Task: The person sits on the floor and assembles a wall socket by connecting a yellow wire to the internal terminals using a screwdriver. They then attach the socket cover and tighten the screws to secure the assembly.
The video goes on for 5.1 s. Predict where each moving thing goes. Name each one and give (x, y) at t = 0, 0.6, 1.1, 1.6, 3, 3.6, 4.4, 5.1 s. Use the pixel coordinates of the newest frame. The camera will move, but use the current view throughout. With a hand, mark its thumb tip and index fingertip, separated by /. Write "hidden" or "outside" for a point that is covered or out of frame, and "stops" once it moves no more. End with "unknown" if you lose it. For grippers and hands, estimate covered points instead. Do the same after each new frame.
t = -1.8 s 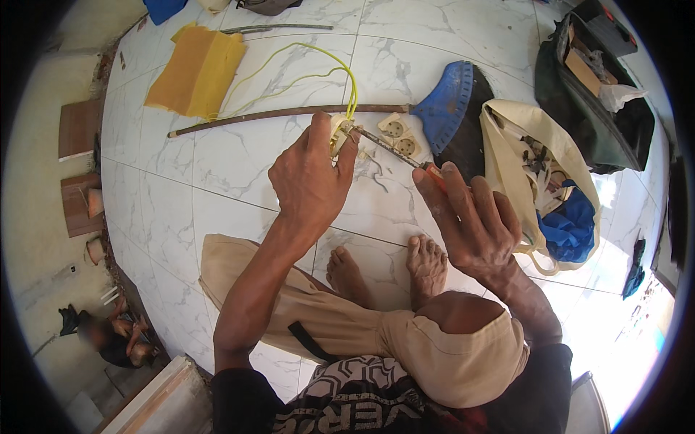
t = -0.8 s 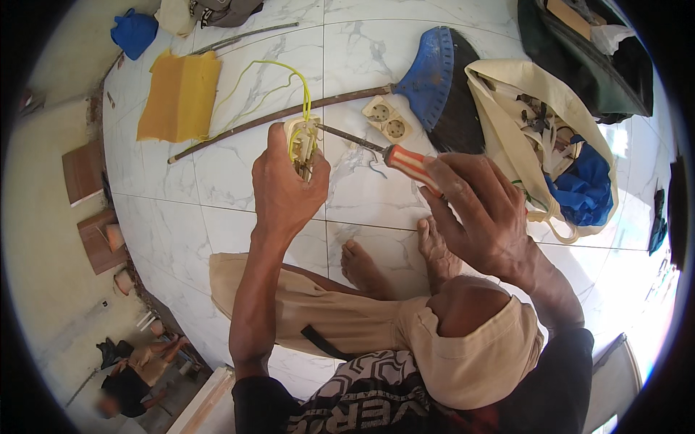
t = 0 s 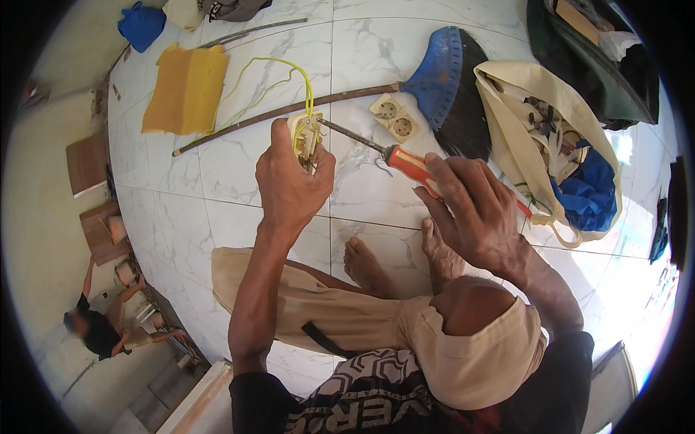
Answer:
cream socket base with yellow wires: (304, 139) (333, 116) (353, 105) (304, 153) (270, 153) (303, 148) (297, 145) (309, 145)
red-handled screwdriver: (393, 155) (429, 146) (436, 139) (388, 169) hidden (451, 165) stops
left hand: (320, 148)/(299, 135) (339, 152)/(317, 123) (348, 147)/(333, 103) (309, 165)/(301, 133) (239, 134)/(269, 114) (275, 136)/(287, 114) (269, 133)/(280, 114) (295, 146)/(295, 119)
right hand: (423, 190)/(429, 157) (444, 167)/(442, 144) (449, 163)/(436, 142) (407, 200)/(405, 169) (321, 136)/(325, 123) (311, 125)/(310, 128) (320, 165)/(309, 146) (327, 161)/(319, 144)

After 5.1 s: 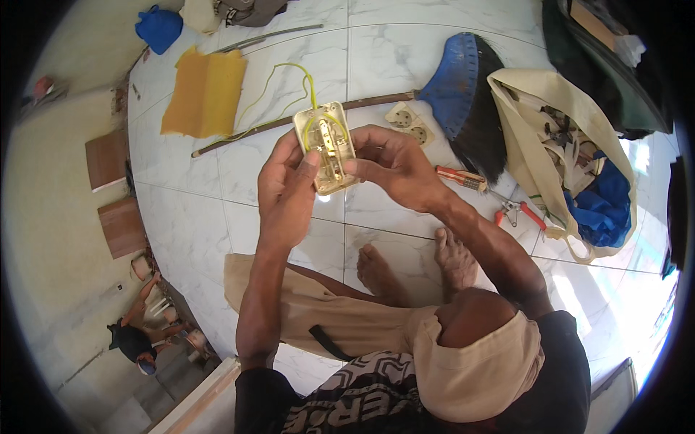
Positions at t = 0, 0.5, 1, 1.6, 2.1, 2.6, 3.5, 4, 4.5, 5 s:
cream socket base with yellow wires: (327, 149) (346, 165) (346, 152) (339, 156) (347, 162) (341, 161) (337, 165) (347, 169) (349, 159) (354, 153)
cream double socket cover: (409, 125) (409, 125) (408, 118) (402, 141) (398, 157) (390, 157) (395, 135) (398, 135) (399, 142) (374, 150)
left hand: (313, 150)/(314, 121) (336, 170)/(329, 144) (337, 157)/(329, 134) (325, 162)/(341, 129) (348, 157)/(357, 131) (341, 158)/(352, 131) (327, 167)/(343, 129) (336, 168)/(349, 135) (296, 160)/(352, 124) (323, 155)/(364, 127)
right hand: (344, 165)/(337, 147) (365, 177)/(365, 163) (407, 136)/(419, 108) (427, 126)/(402, 124) (418, 128)/(384, 139) (417, 128)/(378, 141) (402, 148)/(406, 138) (385, 166)/(410, 127) (395, 177)/(418, 117) (376, 184)/(393, 128)

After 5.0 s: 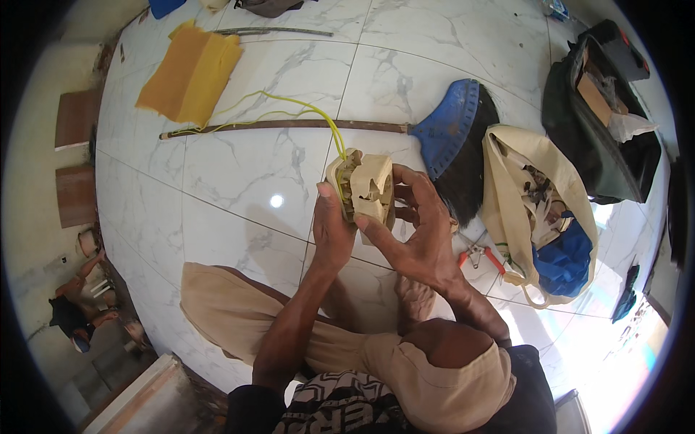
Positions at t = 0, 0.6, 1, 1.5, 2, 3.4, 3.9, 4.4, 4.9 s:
cream socket base with yellow wires: (343, 184) (336, 182) (321, 173) (316, 171) (337, 189) (351, 200) stops
left hand: (314, 182)/(356, 158) (311, 182)/(355, 165) (298, 179)/(340, 161) (295, 180)/(338, 160) (315, 178)/(356, 162) (331, 179)/(359, 171) (338, 180)/(362, 175) (339, 181)/(358, 173) (337, 180)/(354, 175)
right hand: (364, 222)/(390, 168) (356, 218)/(393, 164) (349, 217)/(387, 165) (346, 217)/(383, 165) (357, 218)/(388, 160) (370, 218)/(379, 166) (371, 220)/(378, 190) (369, 217)/(374, 190) (368, 212)/(387, 163)

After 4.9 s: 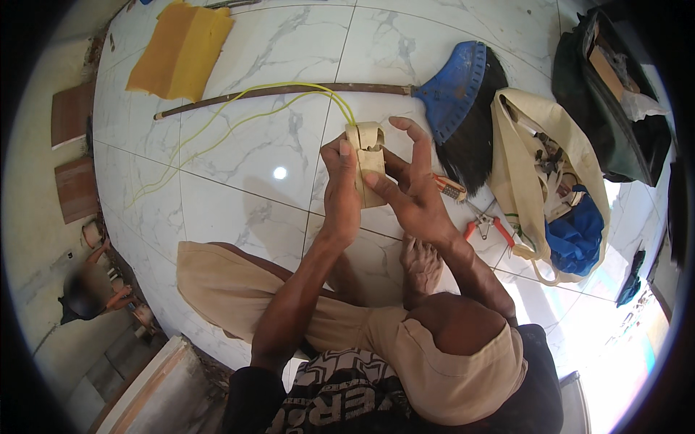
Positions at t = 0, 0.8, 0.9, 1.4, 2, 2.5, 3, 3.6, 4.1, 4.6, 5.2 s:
cream socket base with yellow wires: (354, 163) (350, 151) (349, 147) (351, 148) (321, 150) (332, 151) (335, 151) (330, 156) (326, 159) (332, 152) (328, 168)
cream double socket cover: (371, 163) (368, 158) (366, 156) (370, 151) (344, 154) (324, 180) (323, 178) (318, 180) (345, 156) (358, 149) (349, 166)
left hand: (334, 144)/(354, 140) (335, 142)/(352, 127) (334, 143)/(353, 126) (340, 152)/(352, 121) (345, 141)/(349, 124) (282, 165)/(325, 123) (266, 168)/(319, 117) (299, 170)/(312, 132) (280, 133)/(339, 112) (318, 141)/(356, 116) (361, 152)/(349, 119)
right hand: (369, 177)/(389, 124) (365, 161)/(376, 121) (365, 164)/(377, 121) (371, 177)/(381, 126) (346, 202)/(347, 147) (345, 215)/(360, 165) (336, 207)/(351, 178) (332, 215)/(351, 180) (368, 161)/(353, 172) (393, 146)/(358, 160) (379, 161)/(350, 177)

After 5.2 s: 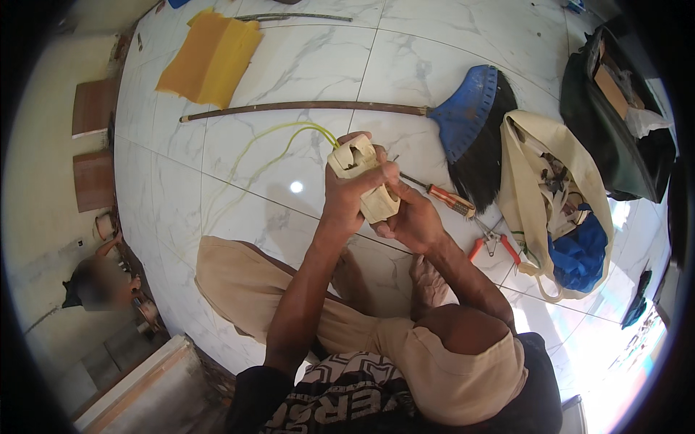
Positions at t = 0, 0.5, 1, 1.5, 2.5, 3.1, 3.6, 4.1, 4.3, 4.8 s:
cream socket base with yellow wires: (347, 179) (358, 193) (365, 197) (346, 198) (306, 200) (315, 202) (317, 201) (321, 200) (319, 199) (312, 198)
cream double socket cover: (367, 178) (376, 196) (381, 203) (366, 202) (318, 205) (328, 208) stops
left hand: (379, 166)/(370, 135) (397, 192)/(387, 164) (405, 200)/(387, 167) (369, 207)/(390, 169) (314, 221)/(331, 157) (335, 227)/(345, 161) (345, 225)/(343, 163) (349, 227)/(349, 156) (340, 227)/(343, 161) (333, 228)/(338, 161)
right hand: (395, 175)/(367, 189) (381, 244)/(375, 146) (382, 249)/(374, 162) (358, 256)/(366, 148) (395, 162)/(391, 156) (347, 212)/(339, 204) (350, 211)/(339, 202) (354, 207)/(356, 204) (353, 206)/(355, 202) (440, 207)/(448, 193)

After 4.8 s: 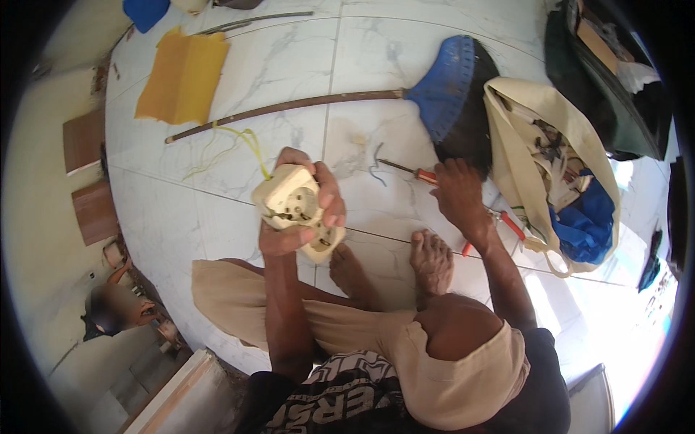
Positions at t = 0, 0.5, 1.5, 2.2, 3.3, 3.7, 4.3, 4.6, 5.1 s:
cream socket base with yellow wires: (282, 206) (291, 201) (296, 208) (299, 201) (301, 203) (301, 202) (297, 207) stops
cream double socket cover: (302, 212) (310, 204) (315, 211) (317, 206) (319, 209) (320, 210) stops
red-handled screwdriver: (422, 175) (436, 207) (408, 221) (403, 219) (405, 225) (405, 229) (398, 231) stops
left hand: (308, 234)/(304, 164) (328, 222)/(313, 160) (336, 227)/(324, 169) (338, 224)/(328, 167) (345, 228)/(334, 174) (343, 230)/(334, 173) (340, 232)/(330, 178) (340, 230)/(331, 174) (339, 234)/(330, 180)
right hand: (432, 191)/(438, 174) (449, 230)/(450, 202) (442, 241)/(435, 208) (448, 242)/(452, 219) (438, 245)/(439, 223) (445, 247)/(441, 223) (438, 248)/(434, 235) (447, 253)/(445, 224) (436, 252)/(437, 229)

